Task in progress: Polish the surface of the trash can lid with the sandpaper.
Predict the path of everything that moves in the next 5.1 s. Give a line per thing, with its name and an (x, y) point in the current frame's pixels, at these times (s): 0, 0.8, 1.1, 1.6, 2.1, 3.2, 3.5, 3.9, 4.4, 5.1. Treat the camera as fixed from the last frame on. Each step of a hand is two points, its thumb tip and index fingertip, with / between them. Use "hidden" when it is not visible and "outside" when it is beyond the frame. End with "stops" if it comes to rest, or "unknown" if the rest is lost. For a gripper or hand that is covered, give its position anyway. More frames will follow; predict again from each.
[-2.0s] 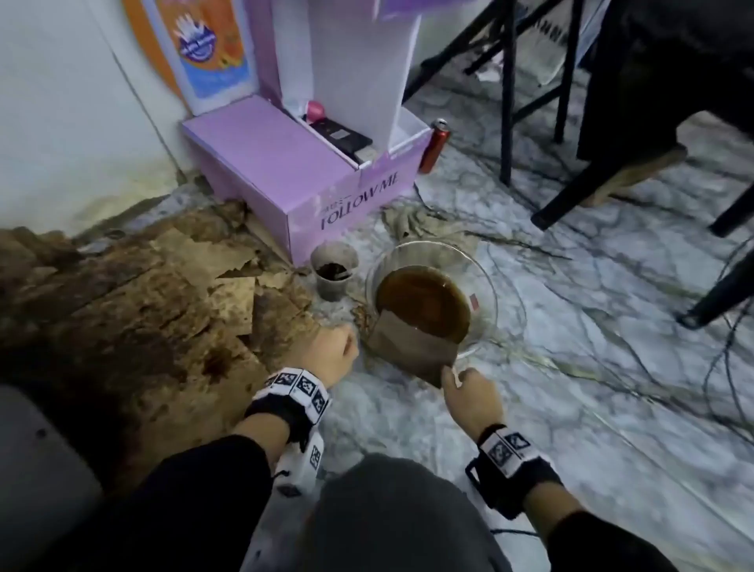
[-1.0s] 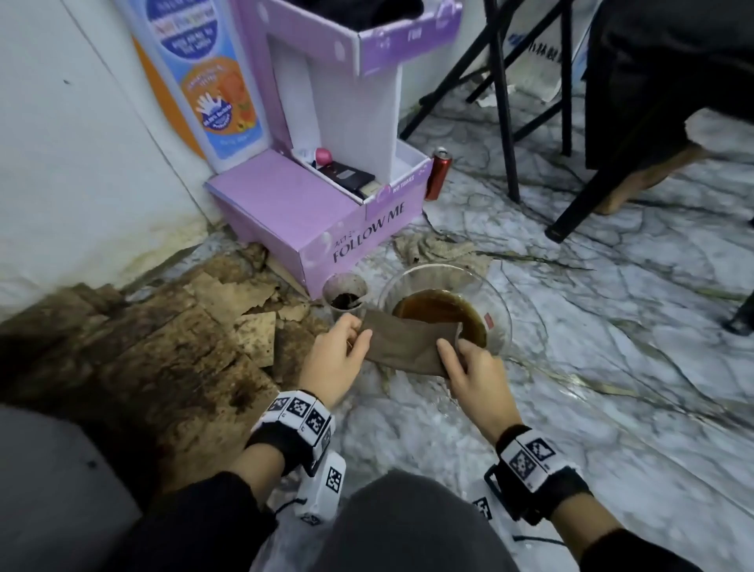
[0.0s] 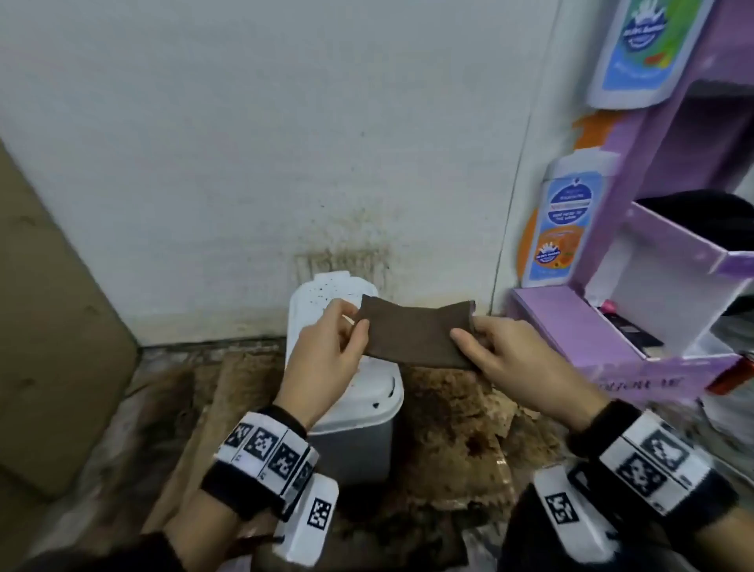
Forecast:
brown sandpaper sheet: (416, 333) (337, 377) (353, 363) (353, 352) (360, 366) (369, 376) (359, 373) (370, 368) (354, 370) (363, 350)
left hand: (368, 323)/(362, 328) (314, 353)/(314, 338) (309, 362)/(300, 339) (316, 369)/(293, 334) stops
right hand: (452, 330)/(476, 356) (334, 390)/(329, 344) (344, 379)/(354, 346) (346, 343)/(359, 311) (349, 360)/(371, 327) (366, 418)/(362, 349) (355, 405)/(341, 349) (378, 397)/(359, 351) (347, 403)/(344, 345) (355, 350)/(362, 316)

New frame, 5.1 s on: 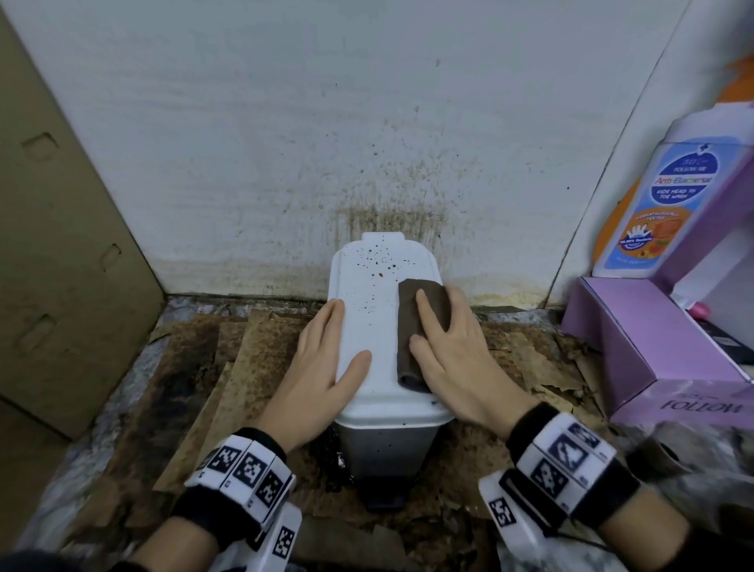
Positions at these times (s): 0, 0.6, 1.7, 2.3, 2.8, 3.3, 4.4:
brown sandpaper sheet: (422, 333) (422, 312) (426, 321) (424, 375) (427, 356) (424, 372) (430, 339)
right hand: (413, 332)/(423, 289) (413, 315)/(422, 273) (417, 311)/(432, 274) (408, 379)/(470, 324) (419, 340)/(448, 297) (399, 378)/(447, 331) (440, 377)/(416, 313)

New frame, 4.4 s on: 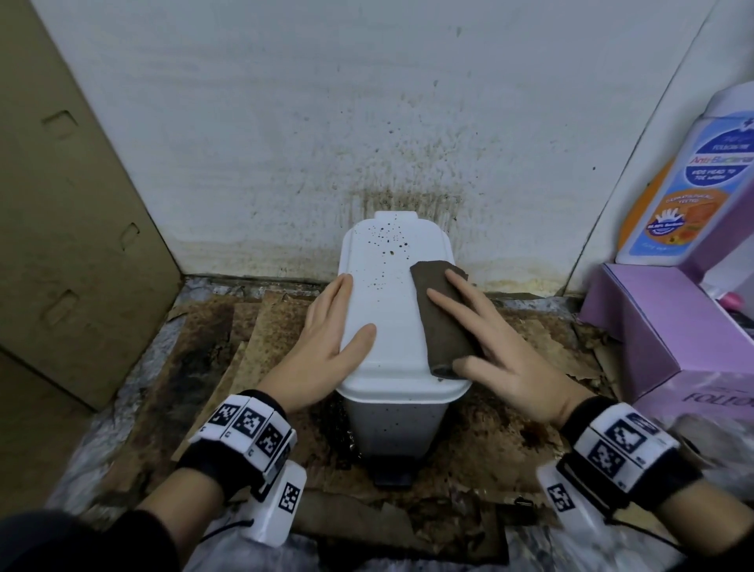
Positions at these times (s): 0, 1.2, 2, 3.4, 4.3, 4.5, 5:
brown sandpaper sheet: (443, 318) (437, 330) (436, 329) (432, 345) (432, 262) (427, 244) (436, 305)
right hand: (452, 358)/(430, 292) (434, 376)/(409, 302) (428, 377)/(413, 295) (425, 359)/(449, 300) (414, 263)/(429, 233) (410, 244)/(424, 215) (421, 308)/(432, 262)

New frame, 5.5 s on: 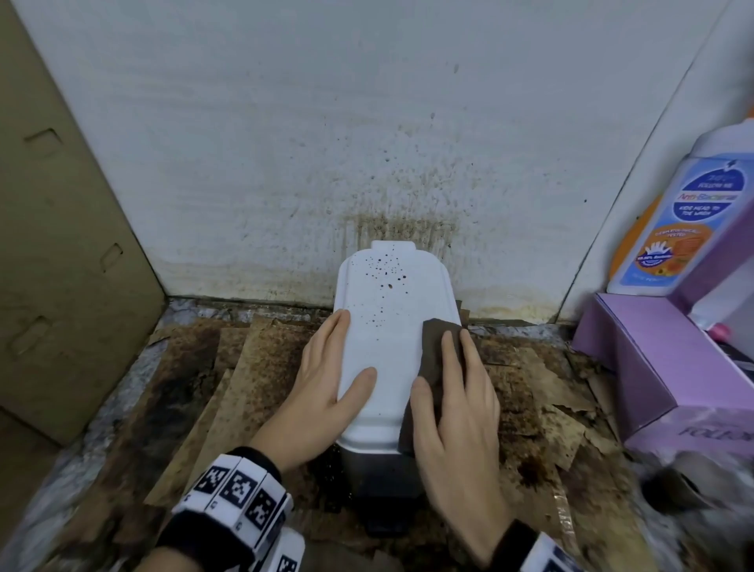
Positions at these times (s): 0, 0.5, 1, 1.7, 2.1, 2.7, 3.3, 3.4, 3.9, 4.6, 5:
brown sandpaper sheet: (435, 380) (435, 366) (439, 362) (434, 357) (440, 351) (397, 368) (388, 375) (384, 371) (379, 338) (379, 282) (377, 326)
left hand: (374, 368)/(348, 310) (372, 372)/(347, 312) (372, 371)/(348, 313) (372, 372)/(348, 313) (373, 371)/(348, 311) (339, 337)/(339, 307) (397, 348)/(370, 301) (414, 365)/(378, 312) (405, 342)/(366, 287) (398, 280)/(370, 243) (402, 332)/(370, 277)
right hand: (420, 380)/(444, 328) (429, 359)/(472, 323) (445, 344)/(496, 322) (436, 349)/(459, 313) (426, 352)/(441, 308) (343, 377)/(354, 327) (433, 365)/(433, 324) (431, 366)/(440, 318) (432, 369)/(445, 318) (432, 363)/(438, 314) (426, 369)/(438, 313)

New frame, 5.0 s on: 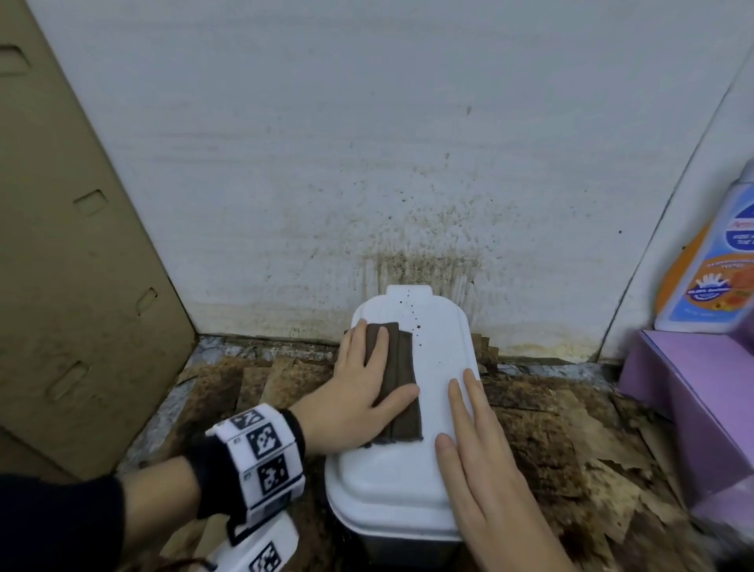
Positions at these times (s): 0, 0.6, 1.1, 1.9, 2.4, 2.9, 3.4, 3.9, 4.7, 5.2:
brown sandpaper sheet: (388, 382) (393, 339) (401, 318) (400, 337) (407, 393) (412, 411) (403, 332) (410, 319) (438, 430) (417, 432)
left hand: (414, 390)/(381, 327) (413, 332)/(393, 295) (421, 313)/(404, 282) (423, 333)/(409, 294) (450, 390)/(423, 339) (454, 412)/(427, 356) (429, 329)/(415, 291) (434, 316)/(423, 280) (469, 413)/(453, 368) (374, 407)/(382, 375)
right hand: (438, 437)/(450, 373) (460, 440)/(455, 372) (446, 433)/(450, 373) (434, 434)/(470, 369) (453, 436)/(474, 372) (465, 436)/(468, 381) (453, 436)/(476, 372) (452, 434)/(476, 372) (486, 414)/(479, 365) (388, 433)/(421, 373)

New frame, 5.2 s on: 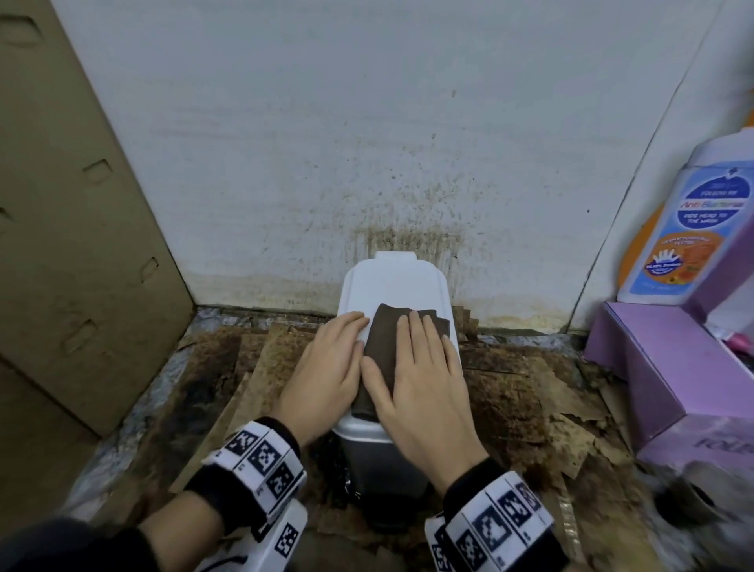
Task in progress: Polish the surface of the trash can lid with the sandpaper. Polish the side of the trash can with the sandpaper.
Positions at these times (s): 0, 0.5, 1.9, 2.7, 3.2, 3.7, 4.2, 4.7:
brown sandpaper sheet: (398, 360) (426, 364) (351, 375) (364, 382) (374, 376) (384, 368) (381, 375) (370, 386)
small pedal trash can with white lid: (391, 375) (391, 375) (330, 365) (329, 362) (337, 364) stops
left hand: (363, 341)/(369, 320) (361, 344)/(364, 317) (329, 321)/(329, 301) (345, 323)/(344, 304) (354, 325)/(353, 309) stops
right hand: (373, 357)/(403, 316) (422, 358)/(455, 322) (358, 367)/(377, 330) (358, 380)/(393, 338) (368, 374)/(394, 332) (379, 348)/(400, 321) (376, 363)/(401, 326) (370, 387)/(393, 341)

